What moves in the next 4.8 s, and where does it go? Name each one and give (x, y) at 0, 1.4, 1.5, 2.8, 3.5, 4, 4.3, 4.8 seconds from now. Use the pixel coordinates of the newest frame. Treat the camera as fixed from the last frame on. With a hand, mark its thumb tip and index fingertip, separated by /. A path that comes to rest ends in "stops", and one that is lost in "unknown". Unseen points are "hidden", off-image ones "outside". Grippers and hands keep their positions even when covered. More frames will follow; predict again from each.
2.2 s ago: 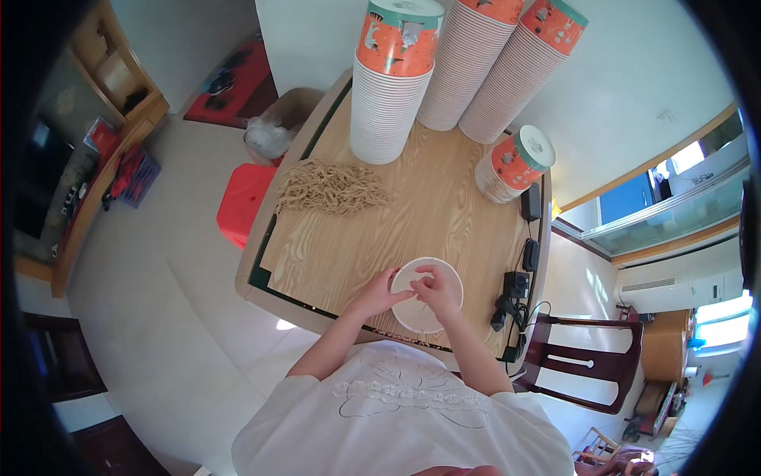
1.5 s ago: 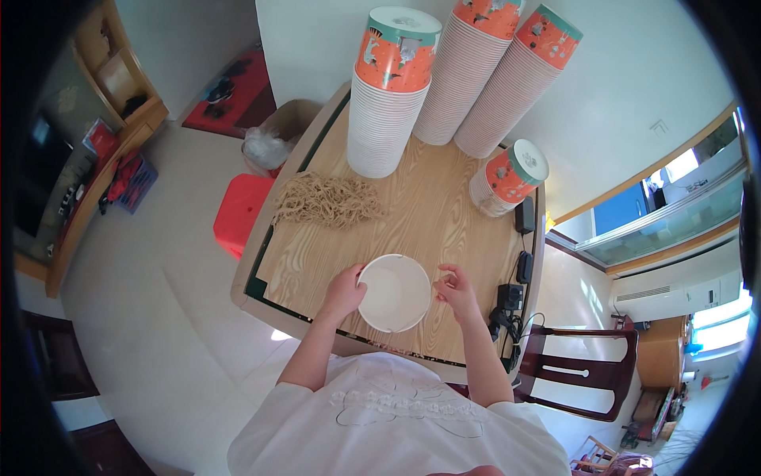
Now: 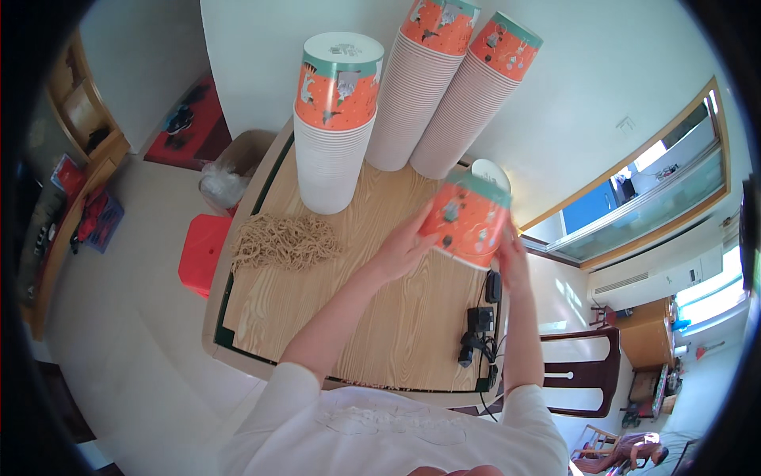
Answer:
orange and teal paper bucket: (468, 219) (477, 189) stops
orange and teal paper bucket: (339, 81) (339, 81) (339, 81) (341, 75) (339, 58) (366, 18) (378, 171) (371, 327)
left hand: (434, 236)/(430, 202) (447, 215)/(452, 187) (444, 215)/(448, 188) (322, 111)/(294, 85) (321, 103)/(292, 66) (337, 88)/(291, 14) (349, 244)/(326, 176) (344, 300)/(343, 299)
right hand: (503, 235)/(506, 216) (504, 221)/(514, 206) (506, 222)/(517, 208) (375, 130)/(386, 88) (382, 105)/(391, 59) (418, 86)/(454, 28) (431, 222)/(441, 179) (412, 301)/(406, 305)

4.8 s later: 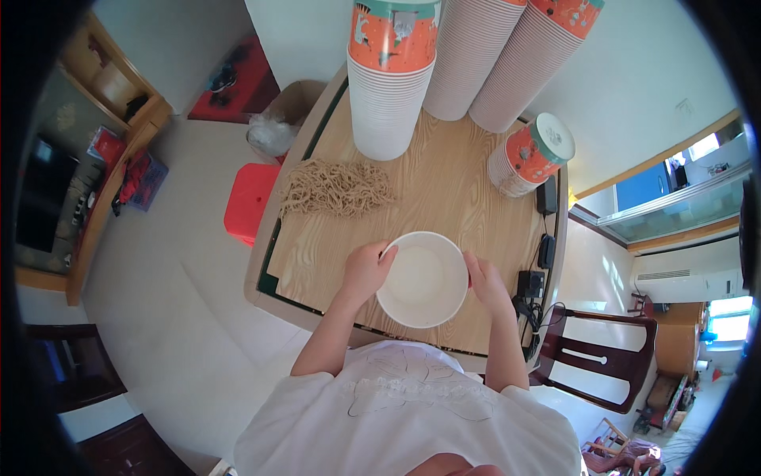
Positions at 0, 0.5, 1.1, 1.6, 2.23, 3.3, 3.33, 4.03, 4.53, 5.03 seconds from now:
orange and teal paper bucket: (422, 280) (421, 304) (424, 298) (416, 301) (411, 310) stops
piece of brown twine: hidden hidden (339, 189) (311, 152) (410, 268) (435, 294) (435, 292) (425, 290) (438, 298) (447, 302)
left hand: (396, 249)/(394, 249) (407, 265)/(404, 259) (342, 190)/(342, 188) (328, 134)/(322, 135) (410, 272)/(404, 271) (424, 301)/(421, 297) (423, 299)/(420, 297) (420, 294)/(417, 295) (432, 300)/(433, 298) (438, 303)/(435, 300)
right hand: (467, 256)/(459, 260) (450, 283)/(443, 272) (458, 290)/(459, 278) (453, 297)/(452, 285) (419, 254)/(405, 256) (442, 284)/(444, 281) (446, 281)/(447, 279) (431, 289)/(431, 293) (442, 301)/(442, 301) (458, 297)/(458, 293)

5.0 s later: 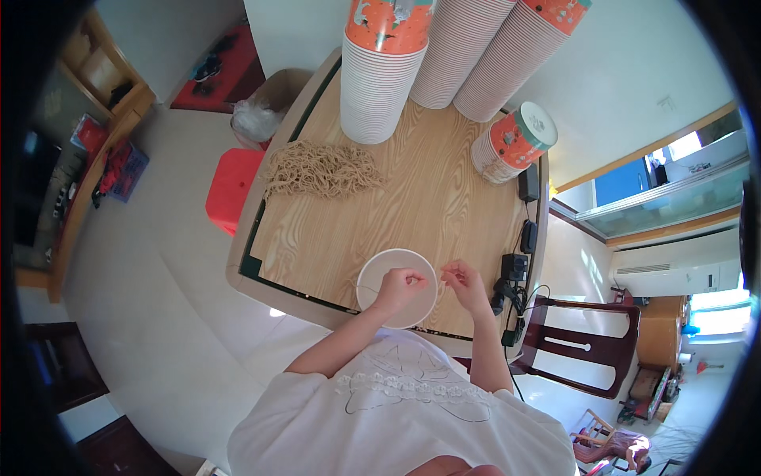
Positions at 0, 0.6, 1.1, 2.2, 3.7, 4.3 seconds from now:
orange and teal paper bucket: (396, 288) (396, 288) (396, 288) (397, 289) (416, 306) (416, 310)
piece of brown twine: (434, 281) (434, 281) (429, 275) (433, 279) (419, 261) (412, 261)
left hand: (425, 282)/(422, 280) (426, 283)/(421, 280) (426, 279)/(424, 276) (425, 286)/(422, 283) (419, 265)/(417, 263) (414, 267)/(411, 265)
right hand: (446, 276)/(445, 272) (440, 286)/(437, 280) (433, 273)/(436, 287) (443, 280)/(441, 277) (424, 258)/(425, 257) (414, 254)/(419, 262)

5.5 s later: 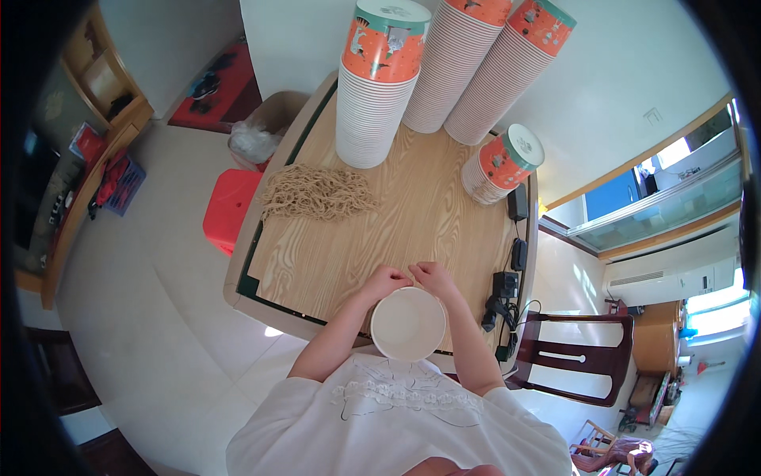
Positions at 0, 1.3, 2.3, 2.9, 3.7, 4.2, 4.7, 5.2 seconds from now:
right hand: (414, 264)/(421, 278) (411, 271)/(418, 280) (414, 279)/(415, 282) (415, 281)/(416, 280) (417, 282)/(417, 280) (417, 281)/(418, 281) (416, 277)/(416, 272) (410, 280)/(409, 270)

